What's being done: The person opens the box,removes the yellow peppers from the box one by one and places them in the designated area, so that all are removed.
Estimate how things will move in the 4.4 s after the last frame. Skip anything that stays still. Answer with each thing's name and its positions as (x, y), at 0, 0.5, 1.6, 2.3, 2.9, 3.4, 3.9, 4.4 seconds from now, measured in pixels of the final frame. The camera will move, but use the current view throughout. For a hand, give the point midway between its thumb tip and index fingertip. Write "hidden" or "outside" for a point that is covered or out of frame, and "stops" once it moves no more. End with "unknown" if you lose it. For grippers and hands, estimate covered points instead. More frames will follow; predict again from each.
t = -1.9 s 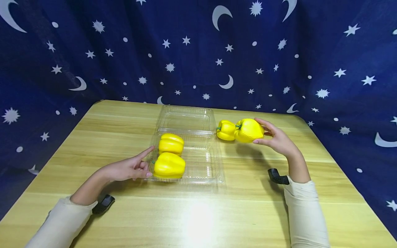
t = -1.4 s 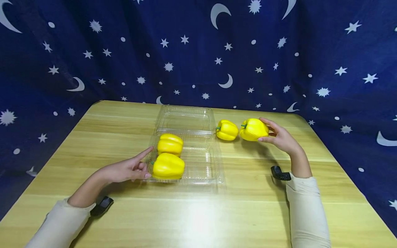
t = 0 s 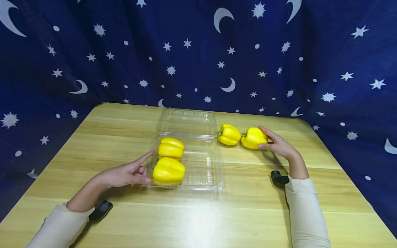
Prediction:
right hand: (265, 136) (265, 136) (263, 132) (216, 141) (181, 162) (174, 166) stops

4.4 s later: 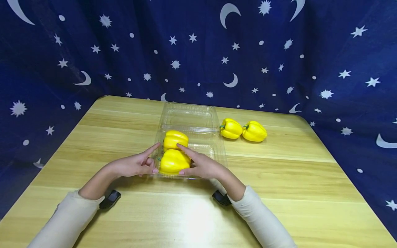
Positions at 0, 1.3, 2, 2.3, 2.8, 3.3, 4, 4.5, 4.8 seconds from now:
yellow bell pepper: (175, 162) (181, 160) (208, 145) (216, 144) (234, 142) (242, 145) stops
right hand: (181, 159) (188, 160) (216, 145) (225, 144) (243, 141) (251, 144) stops

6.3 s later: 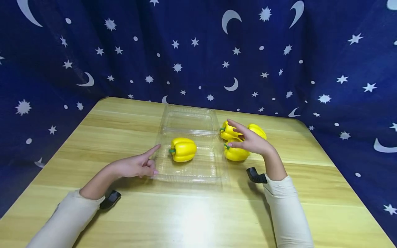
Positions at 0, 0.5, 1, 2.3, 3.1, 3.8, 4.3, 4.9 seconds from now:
yellow bell pepper: (183, 149) (183, 149) (183, 149) (185, 154) (207, 141) (236, 137) (259, 142) (268, 148)
right hand: (232, 132) (200, 135) (192, 146) (190, 152) (213, 140) (244, 137) (269, 141) (277, 147)

